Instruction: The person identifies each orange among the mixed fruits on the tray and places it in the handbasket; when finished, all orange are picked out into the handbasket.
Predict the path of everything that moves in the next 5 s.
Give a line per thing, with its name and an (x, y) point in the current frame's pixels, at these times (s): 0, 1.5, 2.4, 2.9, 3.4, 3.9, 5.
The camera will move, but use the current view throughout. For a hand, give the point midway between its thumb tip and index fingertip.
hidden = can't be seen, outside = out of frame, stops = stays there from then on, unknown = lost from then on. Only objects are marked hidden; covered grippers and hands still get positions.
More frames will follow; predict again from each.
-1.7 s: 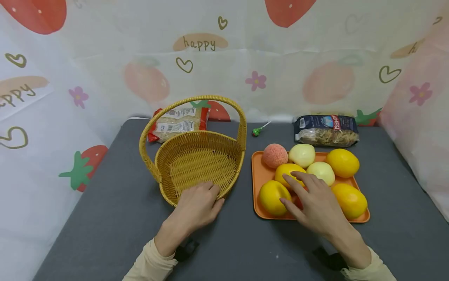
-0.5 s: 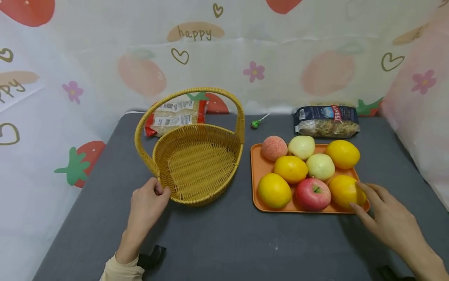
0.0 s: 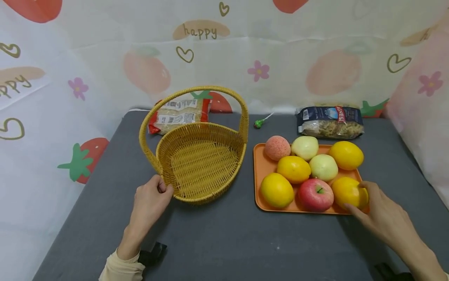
orange: (349, 194) (338, 164) (268, 153) (241, 148) (223, 145) (218, 147) (225, 150)
right hand: (341, 193) (330, 164) (263, 153) (239, 148) (220, 144) (213, 146) (221, 146)

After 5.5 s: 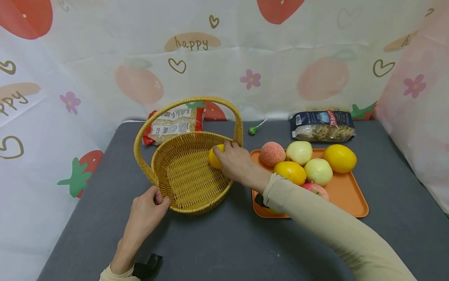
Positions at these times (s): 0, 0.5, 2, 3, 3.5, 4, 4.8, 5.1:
orange: (340, 158) (340, 158) (340, 158) (338, 158) (337, 158) (338, 158) (333, 145) (319, 139)
right hand: (216, 153) (231, 160) (335, 144) (323, 152) (322, 154) (324, 155) (323, 142) (310, 139)

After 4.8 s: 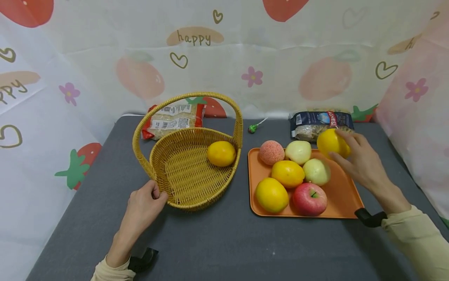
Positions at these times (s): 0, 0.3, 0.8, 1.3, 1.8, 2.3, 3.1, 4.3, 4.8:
orange: (333, 144) (320, 138) (287, 136) (249, 146) (221, 154) (208, 162) (206, 173) stops
right hand: (323, 142) (310, 139) (279, 140) (243, 151) (217, 158) (206, 166) (200, 173) stops

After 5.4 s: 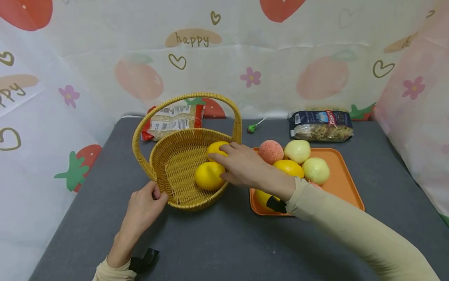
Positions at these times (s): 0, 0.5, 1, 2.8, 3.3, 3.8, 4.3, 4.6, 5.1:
orange: (288, 171) (288, 171) (288, 171) (285, 172) (285, 172) (287, 170) (284, 161) (276, 157) (257, 154)
right hand: (214, 164) (258, 149) (279, 161) (276, 171) (277, 172) (278, 170) (276, 161) (270, 158) (249, 156)

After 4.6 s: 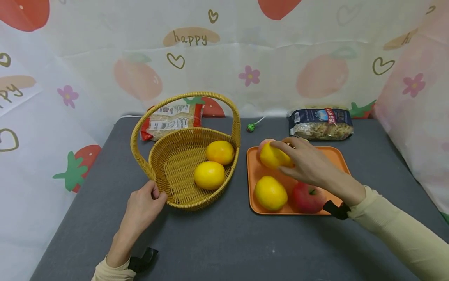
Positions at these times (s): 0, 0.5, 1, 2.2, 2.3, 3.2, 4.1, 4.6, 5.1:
orange: (276, 156) (256, 153) (231, 157) (198, 174) (196, 175) (186, 185) (183, 189) stops
right hand: (269, 157) (248, 155) (226, 159) (195, 176) (193, 178) (183, 187) (179, 190) stops

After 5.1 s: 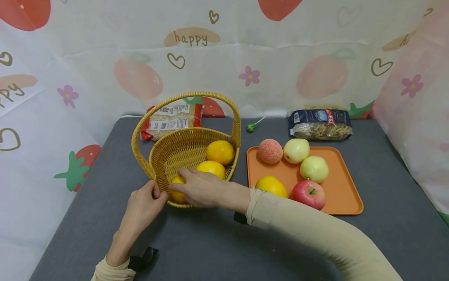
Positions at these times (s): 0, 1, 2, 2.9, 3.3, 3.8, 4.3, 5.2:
right hand: (177, 189) (183, 185) (189, 188) (263, 183) (265, 193) (261, 196) (257, 195) (258, 193)

